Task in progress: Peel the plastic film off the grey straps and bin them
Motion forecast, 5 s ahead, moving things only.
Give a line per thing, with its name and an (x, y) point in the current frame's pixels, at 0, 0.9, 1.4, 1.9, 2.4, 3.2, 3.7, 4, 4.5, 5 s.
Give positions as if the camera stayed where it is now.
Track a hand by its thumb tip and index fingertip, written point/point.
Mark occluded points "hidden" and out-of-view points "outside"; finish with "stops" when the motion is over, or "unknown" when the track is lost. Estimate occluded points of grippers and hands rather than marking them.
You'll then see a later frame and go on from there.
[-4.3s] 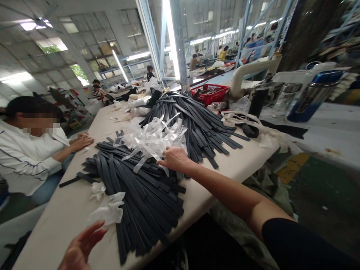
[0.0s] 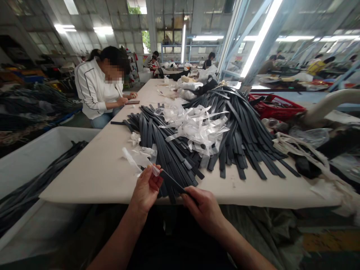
grey strap: (181, 188) (177, 186) (156, 191) (79, 213) (124, 229) (117, 225) (119, 222) (123, 222) (125, 227) (127, 237)
clear plastic film sleeve: (138, 163) (129, 174) (113, 166) outside (89, 231) (102, 221) (104, 219) (118, 214) (122, 219) (124, 235)
left hand: (152, 166)/(153, 167) (157, 173)/(157, 174) (138, 175)/(133, 174) (57, 203)/(66, 201) (116, 227)/(117, 228) (112, 227)/(119, 220) (111, 220)/(115, 218) (120, 215)/(120, 215) (125, 222)/(125, 220) (111, 224)/(123, 212)

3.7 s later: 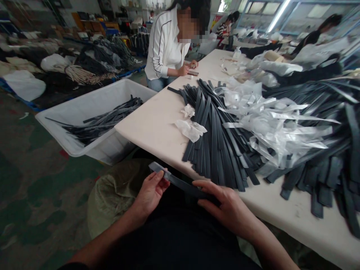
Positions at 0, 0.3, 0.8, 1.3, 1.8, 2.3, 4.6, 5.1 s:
grey strap: (169, 177) (174, 179) (176, 184) (175, 192) (150, 207) (190, 217) hidden hidden
clear plastic film sleeve: (157, 168) (164, 170) (167, 175) (173, 189) (150, 207) (190, 217) hidden hidden
left hand: (164, 172)/(164, 171) (166, 171)/(166, 171) (168, 178)/(170, 178) (159, 174)/(168, 170) (144, 157)/(147, 154) (192, 184)/(195, 186) (142, 135)/(129, 123) unknown
right hand: (199, 200)/(191, 185) (212, 218)/(208, 210) (213, 221)/(200, 217) (194, 209)/(188, 209) (203, 188)/(194, 190) (243, 154)/(223, 149) (214, 162)/(216, 168) unknown

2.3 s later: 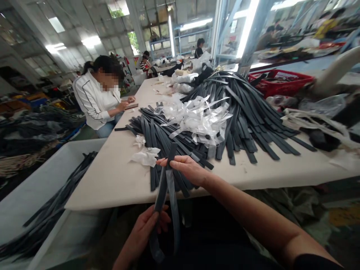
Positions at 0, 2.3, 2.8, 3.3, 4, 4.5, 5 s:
grey strap: hidden hidden (331, 136) outside (245, 183) (227, 178) (227, 177)
clear plastic film sleeve: hidden hidden hidden hidden (204, 148) (203, 165) (201, 166)
left hand: (159, 211)/(168, 208) (93, 198)/(74, 194) unknown
right hand: (170, 163)/(160, 166) (174, 174)/(178, 177) outside outside (235, 164)/(227, 168) (210, 155)/(203, 159) (201, 158)/(198, 161)

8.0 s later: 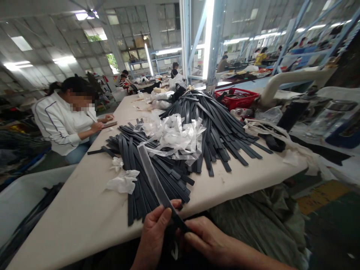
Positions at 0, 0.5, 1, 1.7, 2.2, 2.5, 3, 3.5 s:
grey strap: (179, 221) (174, 220) (30, 210) (95, 234) (94, 239) (102, 228) (103, 238) (100, 244)
clear plastic film sleeve: (151, 173) (158, 176) outside (63, 229) (56, 233) (81, 223) (80, 223) (94, 240)
left hand: (171, 209)/(177, 204) (166, 209)/(171, 195) (66, 204)/(51, 191) (87, 228)/(98, 227) (87, 236)/(99, 232) (114, 229)/(124, 228) (105, 230)/(113, 230) (80, 226)/(93, 218)
right hand: (182, 234)/(182, 248) (177, 233)/(178, 250) (139, 246)/(135, 250) (138, 237)/(148, 243) (141, 245)/(151, 252) (137, 241)/(133, 235) (142, 260)/(130, 267) (137, 253)/(133, 265)

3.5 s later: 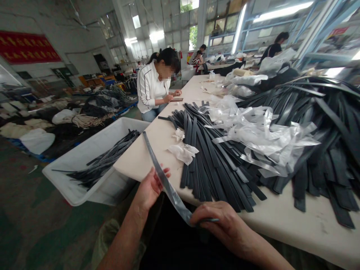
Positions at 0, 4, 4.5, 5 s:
grey strap: hidden (328, 196) (259, 209) (248, 241)
right hand: (200, 219)/(192, 224) (308, 205)/(301, 217) (244, 234)/(246, 250) (257, 262)/(251, 256)

